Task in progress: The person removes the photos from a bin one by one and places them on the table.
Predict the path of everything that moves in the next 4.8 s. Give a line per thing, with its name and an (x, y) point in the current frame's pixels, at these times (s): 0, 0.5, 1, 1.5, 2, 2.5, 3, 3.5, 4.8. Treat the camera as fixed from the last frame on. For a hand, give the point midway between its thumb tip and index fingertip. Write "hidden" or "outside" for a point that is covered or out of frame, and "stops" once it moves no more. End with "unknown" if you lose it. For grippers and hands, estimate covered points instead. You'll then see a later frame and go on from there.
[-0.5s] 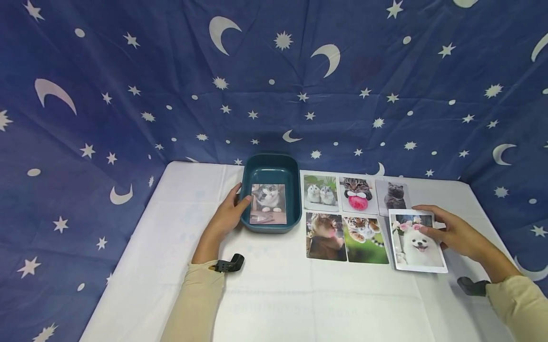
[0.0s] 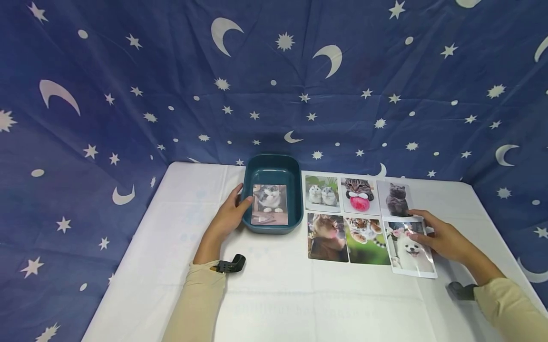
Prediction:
gray and white kitten photo: (270, 204) (270, 204) (270, 204) (270, 204) (270, 204) (267, 207) (270, 206) (271, 198) (445, 217)
right hand: (406, 223) (410, 226) (369, 189) (278, 166) (255, 179) (261, 188) (261, 193) (271, 185) (440, 200)

